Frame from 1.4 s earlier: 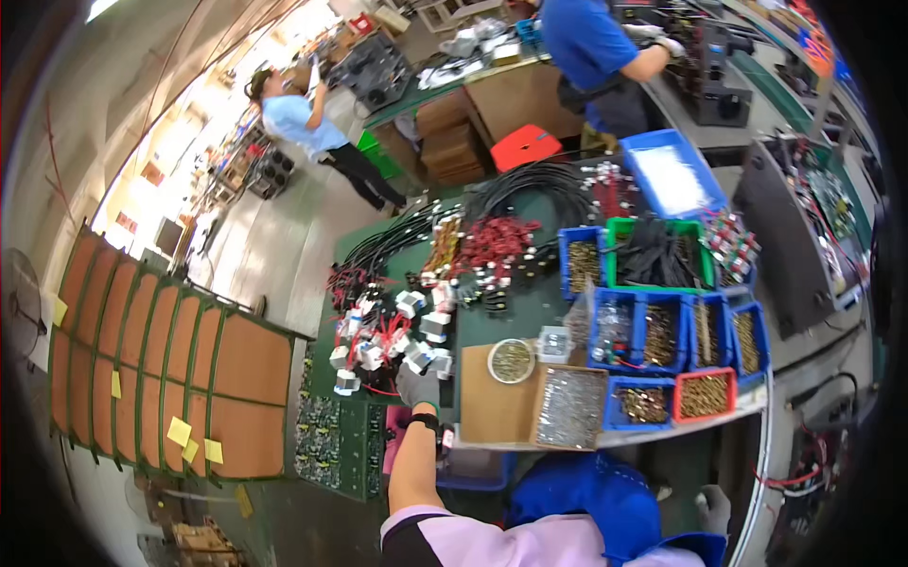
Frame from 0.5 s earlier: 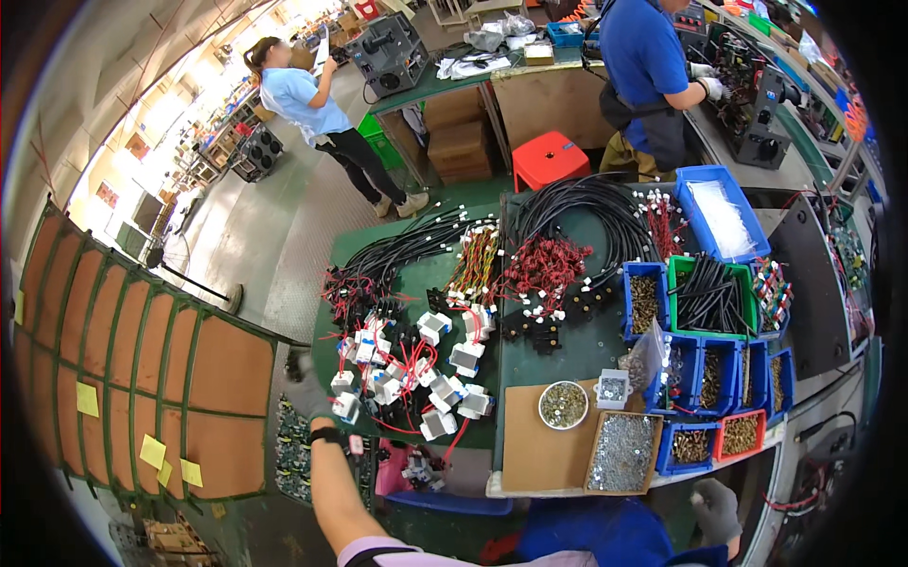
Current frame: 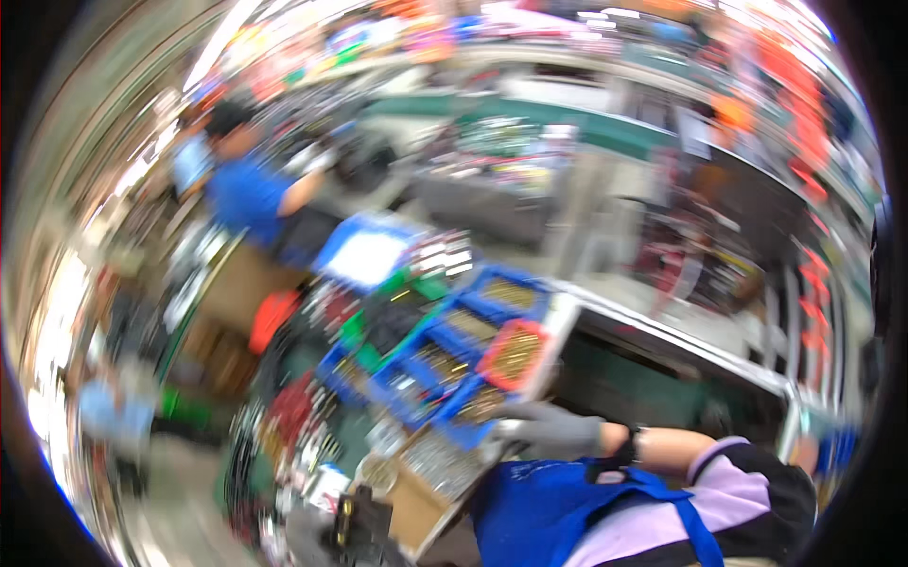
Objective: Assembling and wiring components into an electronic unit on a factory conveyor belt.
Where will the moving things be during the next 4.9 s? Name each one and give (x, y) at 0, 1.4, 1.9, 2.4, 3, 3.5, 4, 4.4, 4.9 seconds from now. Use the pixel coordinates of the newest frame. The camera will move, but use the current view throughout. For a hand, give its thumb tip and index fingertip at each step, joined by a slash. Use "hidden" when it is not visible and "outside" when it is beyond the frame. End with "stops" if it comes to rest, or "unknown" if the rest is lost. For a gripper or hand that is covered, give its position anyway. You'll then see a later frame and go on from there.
white and blue circuit breaker with red leads and black part: (329, 493) (714, 312) (727, 299) (729, 304) (719, 304) (720, 308) (735, 303) (739, 303) (729, 309)
pair of thick red chassis wires: hidden (668, 275) (711, 273) (743, 262) (687, 271) (681, 264) (692, 257) (692, 255) (681, 263)
left hand: (352, 538)/(299, 502) (655, 315)/(647, 321) (708, 331)/(707, 336) (738, 350)/(747, 337) (684, 319)/(685, 327) (688, 322)/(686, 327) (706, 322)/(704, 326) (707, 326)/(705, 330) (707, 342)/(700, 325)
right hand: (508, 430)/(492, 423) (708, 335)/(707, 328) (713, 336)/(714, 316) (732, 365)/(729, 363) (719, 331)/(719, 310) (711, 338)/(711, 310) (724, 335)/(720, 313) (725, 338)/(721, 313) (714, 339)/(713, 313)

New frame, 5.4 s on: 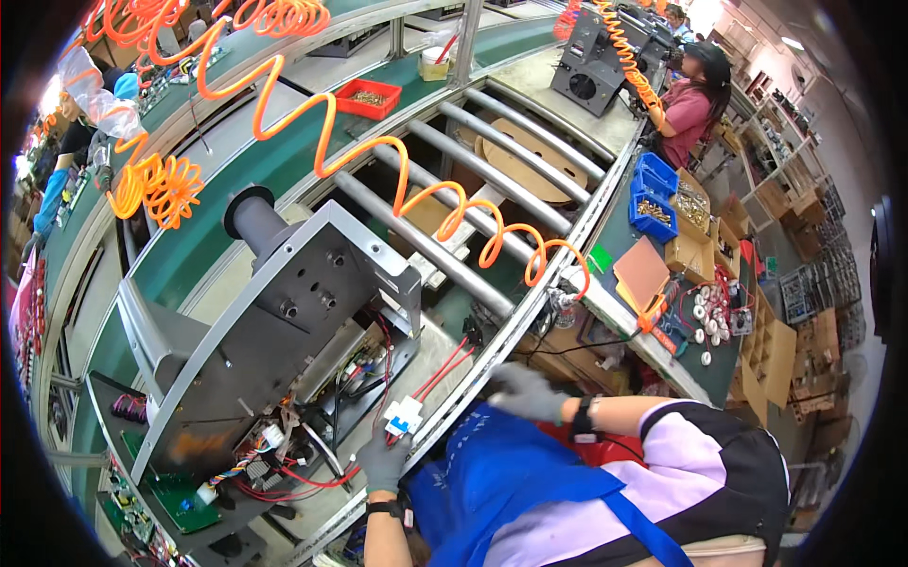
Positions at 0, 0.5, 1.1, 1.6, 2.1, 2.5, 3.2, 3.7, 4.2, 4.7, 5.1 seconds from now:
white and blue circuit breaker with red leads and black part: (403, 417) (404, 416) (402, 420) (396, 432) (393, 437) (391, 430) (374, 451) (374, 451) (374, 451) (374, 445) (376, 443)
silver pneumatic screwdriver on orange coiled hose: (559, 301) (565, 290) (467, 459) (391, 463) (377, 462) (386, 466) (383, 467) (390, 465) (389, 467) (384, 455) (386, 454)
left hand: (410, 438)/(385, 421) (411, 438)/(386, 423) (416, 428)/(393, 415) (420, 425)/(400, 415) (421, 425)/(399, 418) (419, 423)/(398, 418) (413, 451)/(409, 444) (406, 442)/(400, 442) (405, 438)/(401, 433) (416, 425)/(392, 406) (416, 422)/(396, 404)
right hand: (492, 400)/(492, 363) (552, 306)/(557, 298) (416, 436)/(428, 411) (383, 441)/(375, 434) (382, 442)/(370, 439) (392, 448)/(379, 435) (388, 445)/(372, 434) (392, 442)/(379, 436) (390, 444)/(377, 435) (388, 440)/(374, 423) (387, 440)/(380, 433)

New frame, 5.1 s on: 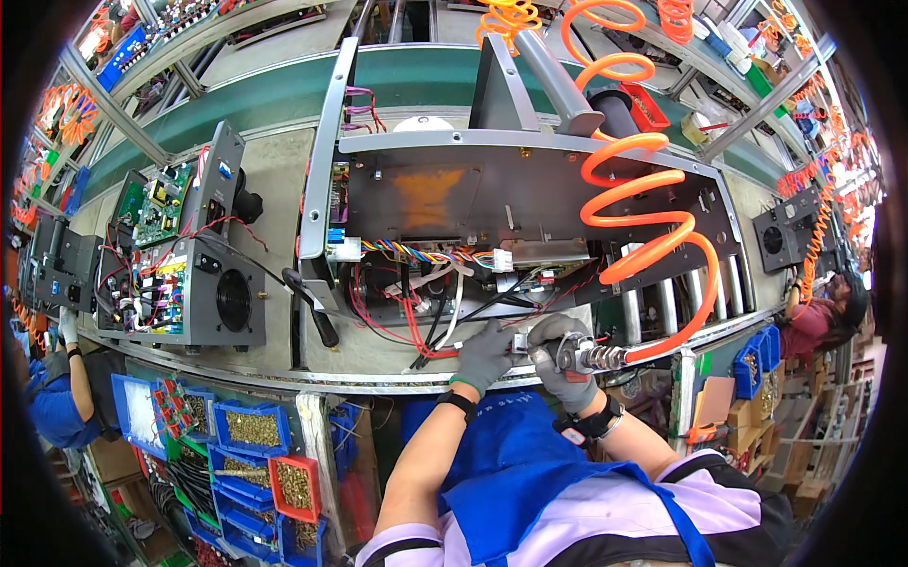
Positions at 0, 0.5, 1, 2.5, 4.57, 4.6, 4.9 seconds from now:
white and blue circuit breaker with red leads and black part: (521, 344) (528, 343) (546, 337) (497, 356) (486, 354) stops
silver pneumatic screwdriver on orange coiled hose: (573, 354) (597, 359) (722, 338) (663, 367) stops
left hand: (518, 360)/(516, 333) (519, 354)/(513, 326) (501, 346)/(503, 326) (461, 378)/(450, 361) (233, 524)/(229, 519) (232, 524)/(228, 519) (217, 525)/(215, 523)
right hand: (534, 349)/(543, 338) (558, 346)/(565, 332) (705, 330)/(711, 326) (578, 372)/(576, 352) (433, 442)/(429, 422) (430, 442)/(426, 423) (426, 444)/(421, 423)

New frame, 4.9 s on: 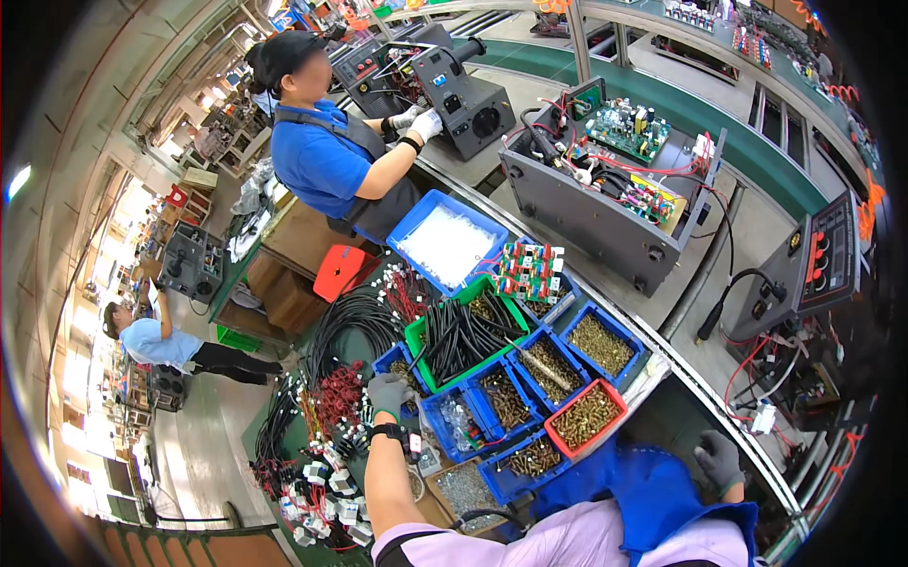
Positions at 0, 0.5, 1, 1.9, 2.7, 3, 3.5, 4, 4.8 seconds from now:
white and blue circuit breaker with red leads and black part: (763, 418) (763, 418) (763, 418) (783, 441) hidden hidden (840, 427) (828, 396) hidden
pair of thick red chassis wires: (728, 397) (728, 397) (728, 397) (756, 383) (834, 379) (834, 385) (830, 393) (822, 375) (848, 378)
left hand: (404, 380)/(402, 377) (515, 386)/(518, 384) (747, 477)/(750, 469) (774, 448)/(773, 447) (838, 449)/(847, 429) unknown
right hand: (699, 453)/(705, 437) (701, 439)/(703, 419) (753, 462)/(745, 459) (784, 476)/(782, 475) (765, 445)/(769, 438) (762, 447)/(772, 436) unknown

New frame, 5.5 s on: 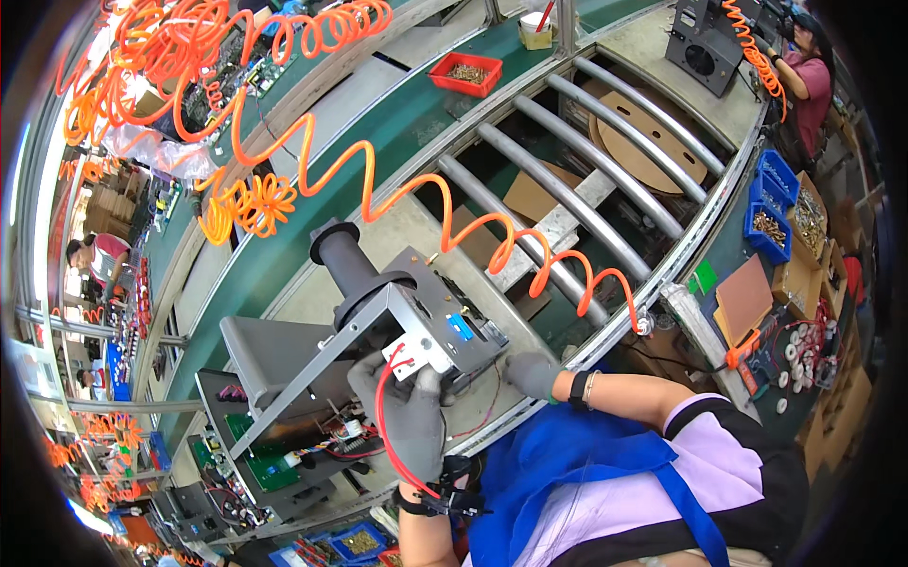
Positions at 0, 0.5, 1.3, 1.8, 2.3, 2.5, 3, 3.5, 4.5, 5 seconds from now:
silver pneumatic screwdriver on orange coiled hose: (643, 329) (643, 329) (643, 329) (643, 329) (638, 325) (662, 309) (728, 362) (716, 425) (716, 464) (731, 434)
small brass screw: hidden hidden hidden hidden hidden hidden hidden (445, 392) (434, 393) (432, 418)
left hand: (438, 367)/(393, 355) (459, 396)/(450, 395) (436, 387)/(438, 376) (446, 401)/(438, 388) (420, 389)/(425, 386) (430, 386)/(438, 377) (401, 375)/(422, 361) (393, 368)/(419, 350) (389, 366)/(422, 350) (385, 375)/(429, 357)
right hand: (513, 381)/(509, 378) (514, 399)/(510, 387) (453, 404)/(429, 387) (606, 396)/(604, 377) (638, 326)/(644, 304) (647, 319)/(652, 305) (731, 328)/(699, 277) (676, 418)/(684, 328) (700, 457)/(678, 388) (689, 426)/(713, 324)

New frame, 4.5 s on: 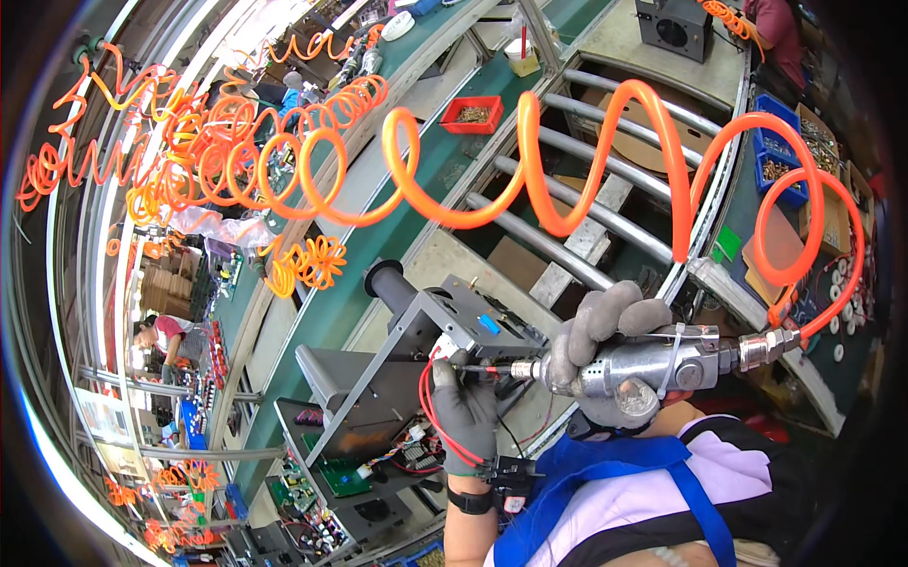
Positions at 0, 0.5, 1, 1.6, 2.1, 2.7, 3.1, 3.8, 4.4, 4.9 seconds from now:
silver pneumatic screwdriver on orange coiled hose: (638, 366) (632, 333) (650, 232) (571, 206) (567, 199) (575, 196) (594, 186) (657, 242) (666, 241) (668, 227)
small brass screw: (454, 369) (427, 358) (485, 287) (472, 295) hidden hidden hidden hidden hidden hidden
small brass screw: hidden hidden hidden hidden hidden hidden hidden hidden (562, 363) (529, 343)
left hand: (431, 367)/(458, 352) (429, 375)/(465, 357) (445, 372)/(449, 363) (472, 367)/(435, 365) (500, 373)/(468, 351) (501, 380)/(472, 348) (463, 396)/(447, 380) (574, 377)/(575, 375) (542, 367)/(567, 363) (525, 356)/(573, 356)
right hand: (684, 391)/(625, 322) (648, 355)/(641, 261) (690, 205)/(656, 179) (584, 173)/(555, 165) (555, 167)/(541, 163) (565, 162)/(550, 166) (594, 150)/(568, 147) (665, 218)/(642, 192) (675, 249)/(647, 190) (678, 208)/(657, 162)

